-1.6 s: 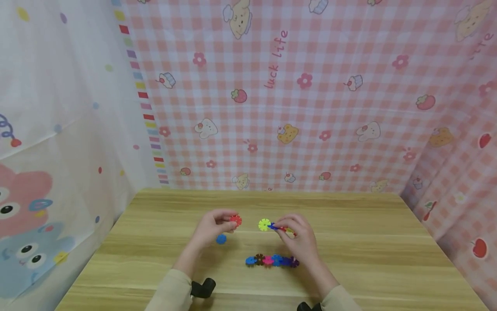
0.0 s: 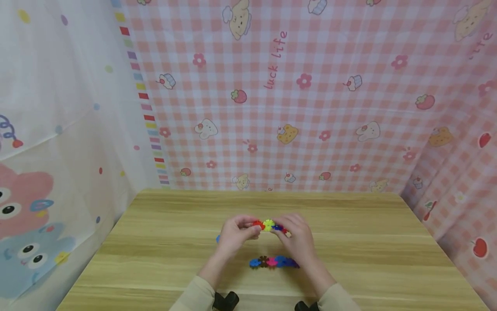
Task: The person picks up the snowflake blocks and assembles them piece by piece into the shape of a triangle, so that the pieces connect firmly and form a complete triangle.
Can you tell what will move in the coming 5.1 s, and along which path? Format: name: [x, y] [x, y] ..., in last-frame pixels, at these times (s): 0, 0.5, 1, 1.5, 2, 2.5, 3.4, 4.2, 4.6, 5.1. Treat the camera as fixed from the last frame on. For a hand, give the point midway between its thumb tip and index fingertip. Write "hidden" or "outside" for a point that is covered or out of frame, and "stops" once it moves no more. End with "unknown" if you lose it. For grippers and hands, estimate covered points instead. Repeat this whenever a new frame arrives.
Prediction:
blue snowflake block: [219, 238] [219, 238] [219, 238] [219, 238] [219, 238] [222, 239] [222, 239] [221, 238] [235, 224] [254, 219]
left hand: [258, 221] [258, 222] [259, 219] [252, 214] [228, 222] [223, 228] [223, 236] [222, 232] [234, 220] [251, 216]

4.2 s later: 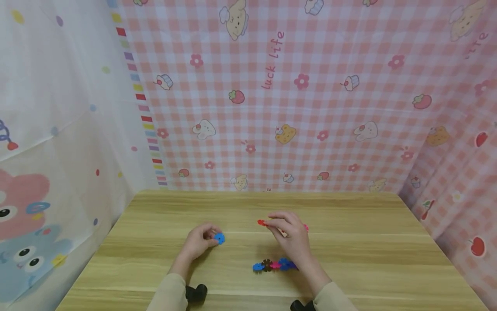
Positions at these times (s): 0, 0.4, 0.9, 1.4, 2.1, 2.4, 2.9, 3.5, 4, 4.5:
red snowflake block: [262, 223] [261, 223] [262, 223] [262, 224] [264, 225] [264, 223] [277, 219] [285, 218] stops
blue snowflake block: [220, 238] [233, 225] [252, 220] [254, 224] [256, 224] [257, 221] [267, 216] [276, 213] [279, 210] [279, 208]
multicolored snowflake block assembly: [283, 247] [283, 247] [283, 247] [283, 247] [286, 248] [285, 247] [292, 248] [296, 248] [297, 247] [286, 243]
left hand: [220, 233] [232, 221] [249, 217] [252, 219] [254, 218] [254, 216] [255, 231] [270, 254] [276, 256] [263, 227]
right hand: [263, 221] [263, 222] [264, 221] [263, 221] [264, 223] [264, 220] [276, 217] [283, 215] [286, 213] [284, 211]

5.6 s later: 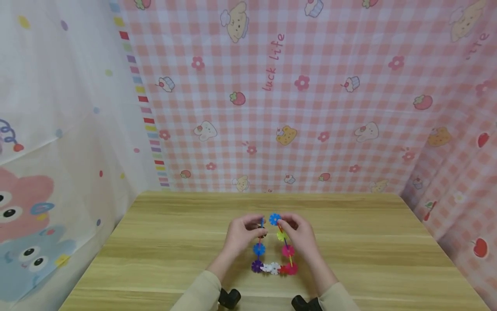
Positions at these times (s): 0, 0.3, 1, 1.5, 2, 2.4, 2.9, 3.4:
left hand: [264, 220] [268, 223] [273, 226] [274, 225] [276, 226] [275, 225] [270, 225] [265, 221]
right hand: [276, 216] [276, 217] [276, 216] [276, 216] [276, 216] [275, 217] [283, 225] [283, 243]

